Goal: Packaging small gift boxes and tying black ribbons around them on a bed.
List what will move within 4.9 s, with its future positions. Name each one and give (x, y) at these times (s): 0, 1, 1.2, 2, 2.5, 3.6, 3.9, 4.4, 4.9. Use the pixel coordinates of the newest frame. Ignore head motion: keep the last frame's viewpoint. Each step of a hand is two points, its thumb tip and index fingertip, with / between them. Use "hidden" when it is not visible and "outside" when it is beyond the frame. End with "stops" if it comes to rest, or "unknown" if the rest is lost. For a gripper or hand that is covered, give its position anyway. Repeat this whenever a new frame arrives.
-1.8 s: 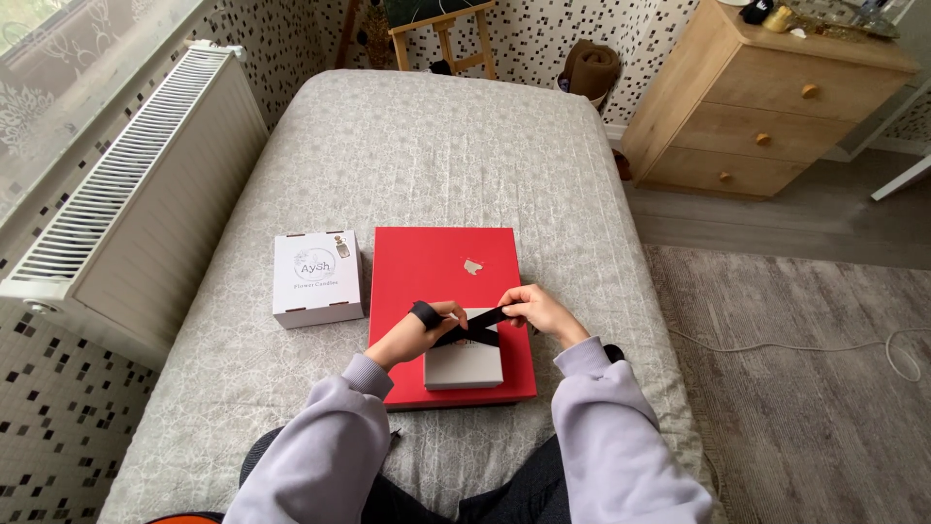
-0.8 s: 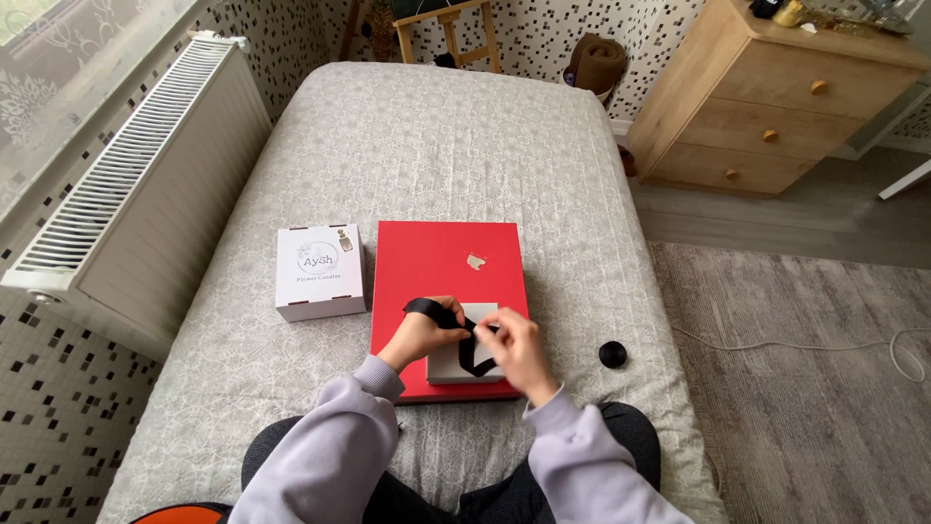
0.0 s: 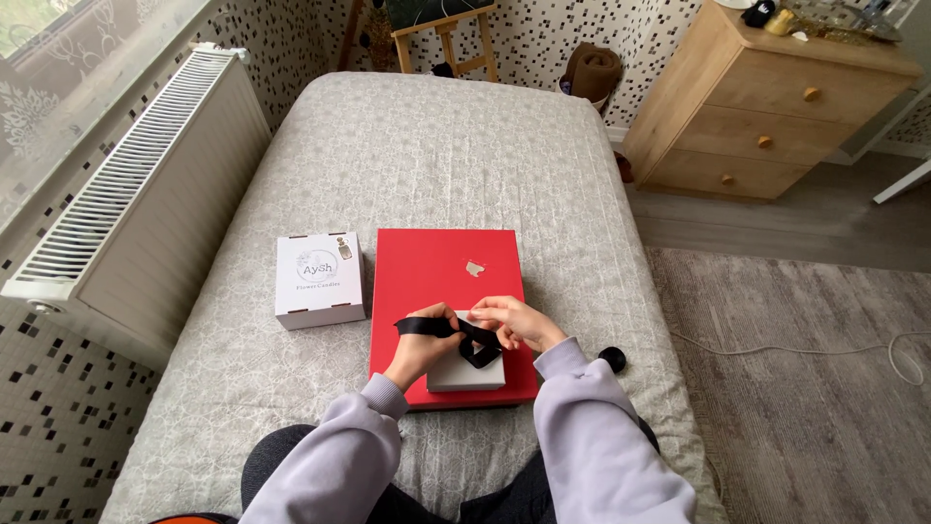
black ribbon: (467, 333) (469, 333) (469, 333) (463, 345) (469, 343) (470, 343) (446, 348) (460, 347) (463, 346)
left hand: (460, 337)/(459, 328) (460, 337)/(463, 332) (449, 337)/(465, 321) (435, 372)/(424, 381) (454, 381)/(447, 390) (472, 356)/(465, 333) (465, 360)/(466, 346) (476, 356)/(465, 345) (467, 361)/(465, 357)
right hand: (473, 313)/(469, 316) (474, 310)/(476, 297) (475, 307)/(477, 297) (484, 297)/(491, 293) (485, 298)/(493, 294) (502, 347)/(512, 342) (449, 364)/(447, 365) (472, 348)/(448, 324) (499, 332)/(496, 324)

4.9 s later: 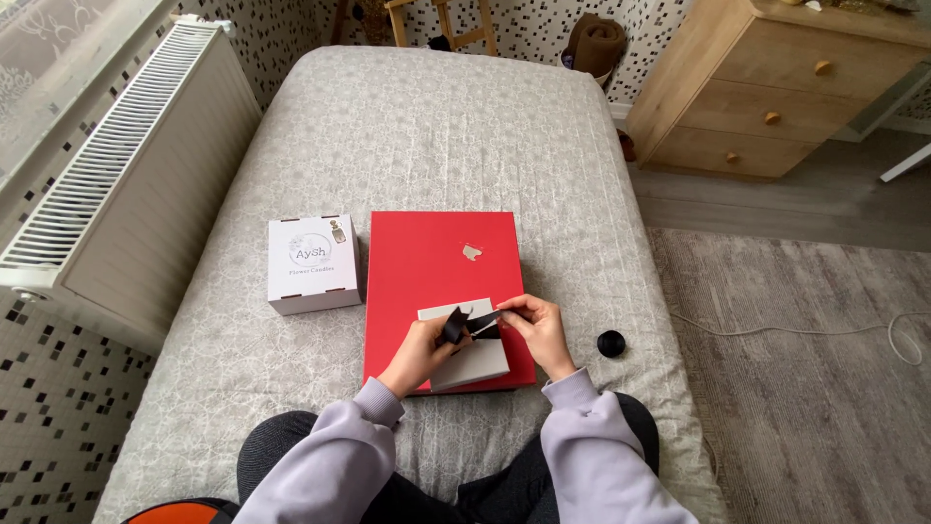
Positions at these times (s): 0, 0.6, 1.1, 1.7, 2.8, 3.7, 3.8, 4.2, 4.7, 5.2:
left hand: (467, 343)/(465, 339) (463, 344)/(458, 338) (465, 340)/(466, 334) (470, 347)/(470, 346) (464, 350)/(476, 342) (459, 339)/(434, 349) (457, 343)/(435, 350) (469, 351)/(458, 351) (473, 335)/(469, 342) (476, 328)/(477, 327)
right hand: (500, 313)/(497, 305) (477, 342)/(472, 330) (472, 322)/(467, 308) (480, 314)/(473, 292) (474, 302)/(490, 313) stops

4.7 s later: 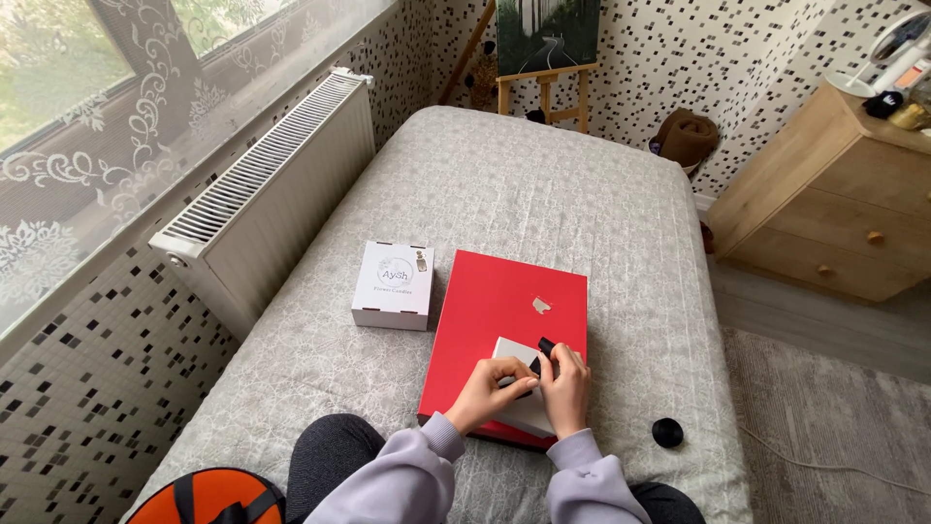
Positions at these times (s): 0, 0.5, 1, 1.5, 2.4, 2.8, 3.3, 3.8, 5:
left hand: (537, 383)/(531, 389) (539, 378)/(540, 377) (542, 378)/(541, 378) (518, 368)/(514, 378) (510, 365)/(490, 390) (507, 384)/(491, 400) (508, 386)/(484, 402) (513, 394)/(500, 407) (528, 403)/(507, 407)

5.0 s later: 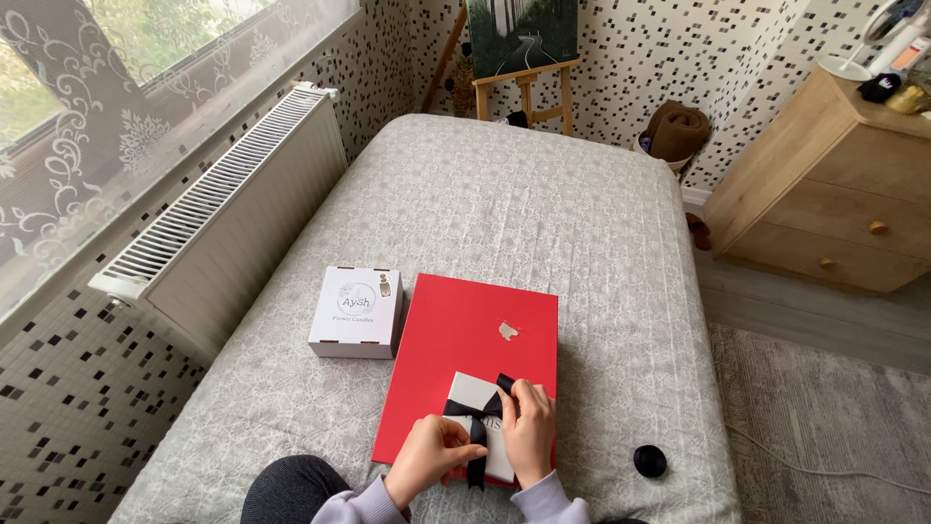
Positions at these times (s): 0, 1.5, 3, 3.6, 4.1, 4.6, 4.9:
left hand: (487, 450)/(463, 457) (477, 454)/(457, 464) (493, 421)/(493, 422) (494, 425)/(492, 426) (490, 415)/(491, 423) (495, 413)/(490, 399) (498, 420)/(495, 407)

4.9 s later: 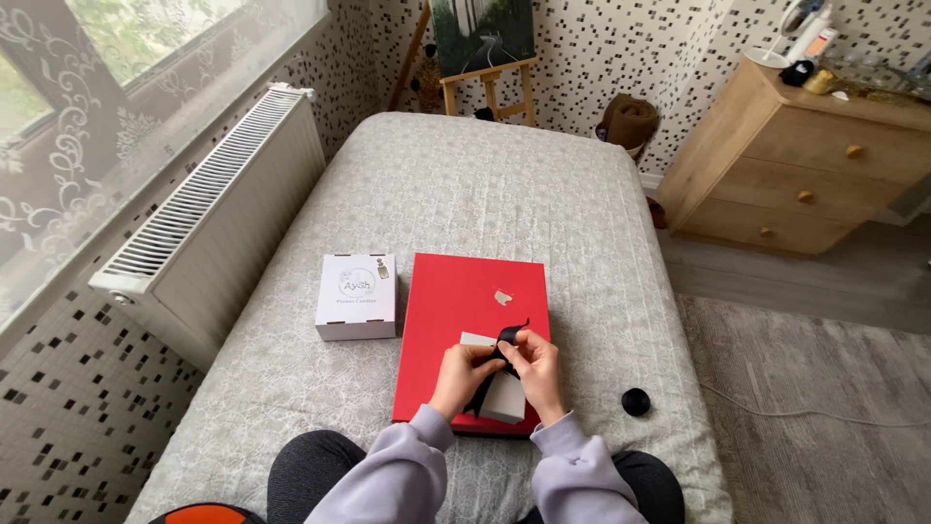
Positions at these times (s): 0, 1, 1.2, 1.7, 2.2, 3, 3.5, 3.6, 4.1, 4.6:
right hand: (500, 344)/(501, 346) (507, 363)/(507, 361) (510, 364)/(507, 362) (506, 353)/(498, 350) (495, 356)/(498, 350) (500, 351)/(493, 352) (505, 353)/(497, 352) (506, 350)/(499, 349) (509, 343)/(515, 337) (519, 337)/(516, 333)

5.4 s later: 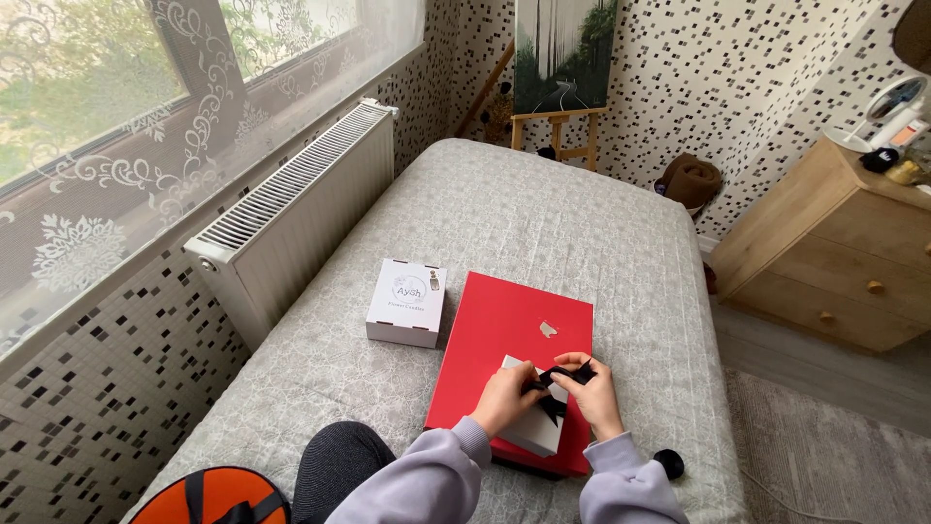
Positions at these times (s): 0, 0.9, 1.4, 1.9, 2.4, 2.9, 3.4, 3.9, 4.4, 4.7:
black ribbon: (548, 380) (546, 393) (546, 389) (544, 391) (538, 394) (539, 395) (538, 398) (537, 395) stops
right hand: (551, 375)/(557, 361) (550, 402)/(559, 409) (554, 396)/(562, 403) (545, 400)/(553, 406) (543, 411)/(542, 412) (545, 410)/(540, 407) (542, 397)/(529, 382) (541, 393)/(532, 387) (543, 389)/(539, 387) (542, 386)/(543, 389)

